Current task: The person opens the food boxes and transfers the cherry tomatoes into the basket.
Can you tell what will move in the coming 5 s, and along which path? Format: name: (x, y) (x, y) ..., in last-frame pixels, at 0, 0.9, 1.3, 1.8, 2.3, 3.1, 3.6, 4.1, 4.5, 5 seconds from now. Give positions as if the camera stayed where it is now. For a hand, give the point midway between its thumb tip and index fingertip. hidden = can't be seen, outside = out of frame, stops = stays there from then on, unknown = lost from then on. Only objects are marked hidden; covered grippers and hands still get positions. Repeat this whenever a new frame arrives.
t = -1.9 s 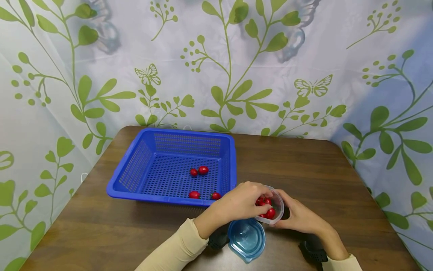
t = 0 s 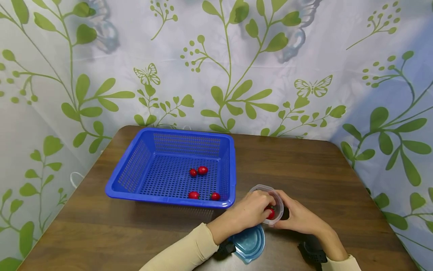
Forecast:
small red cherry tomato: hidden hidden hidden (272, 203) (267, 194) (249, 176) (239, 167) (228, 164) (219, 163) (211, 162)
left hand: (276, 209) (274, 209) (276, 209) (282, 203) (279, 194) (259, 173) (248, 166) (235, 163) (228, 163) (220, 161)

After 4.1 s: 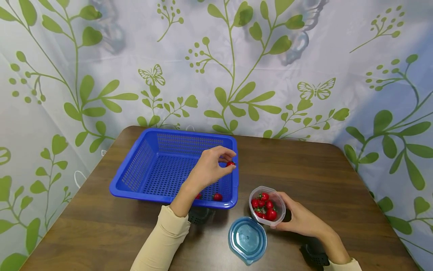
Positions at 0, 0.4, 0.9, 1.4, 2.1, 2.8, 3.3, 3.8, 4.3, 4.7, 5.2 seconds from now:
small red cherry tomato: (231, 164) (222, 164) (214, 162) (218, 175) stops
left hand: (238, 163) (230, 164) (223, 162) (225, 163) (252, 176) (276, 200) (285, 211) (282, 215) (280, 215) stops

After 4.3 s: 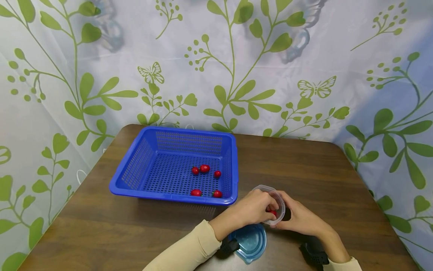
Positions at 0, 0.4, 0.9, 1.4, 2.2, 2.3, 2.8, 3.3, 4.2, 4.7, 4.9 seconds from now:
large red cherry tomato: (273, 214) (273, 214) (273, 214) (273, 214) (273, 214) (273, 214) (272, 213) (271, 211) (274, 202) (270, 194) (267, 190)
left hand: (280, 215) (280, 213) (277, 215) (277, 215) (279, 213) (278, 214) (274, 217) (277, 215) (280, 206) (275, 196) (273, 193)

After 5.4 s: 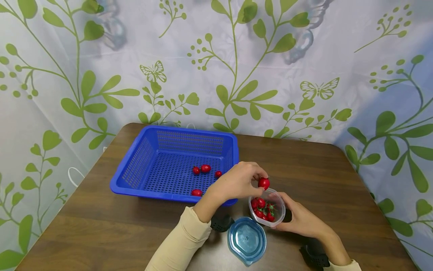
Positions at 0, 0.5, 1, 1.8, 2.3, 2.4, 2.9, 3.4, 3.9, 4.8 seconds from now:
large red cherry tomato: (264, 183) (258, 177) (254, 172) (242, 162) (231, 157) (230, 156) (222, 154) (220, 155) (216, 155) (216, 186)
left hand: (268, 186) (262, 180) (258, 175) (245, 165) (234, 160) (232, 159) (225, 156) (222, 157) (219, 158) (226, 156)

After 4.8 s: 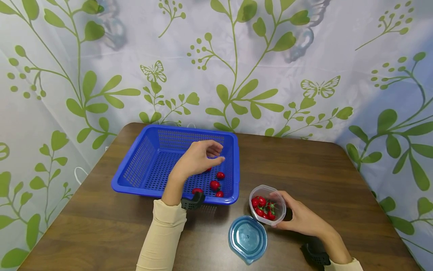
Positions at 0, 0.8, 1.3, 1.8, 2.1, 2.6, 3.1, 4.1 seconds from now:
left hand: (226, 155) (241, 160) (250, 166) (259, 174) (266, 183) (275, 195) (278, 203) (275, 214)

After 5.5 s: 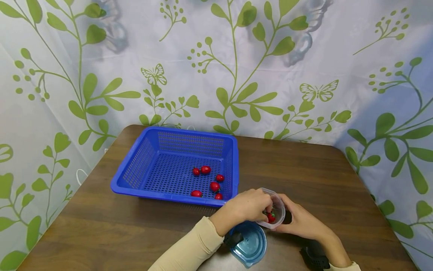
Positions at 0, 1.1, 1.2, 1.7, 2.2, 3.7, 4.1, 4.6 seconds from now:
cherry tomato with green stem: hidden hidden hidden (269, 208) (268, 205) (253, 182) (245, 176) (239, 172)
left hand: (270, 219) (275, 217) (276, 216) (275, 212) (277, 210) (262, 186) (254, 180) (246, 175)

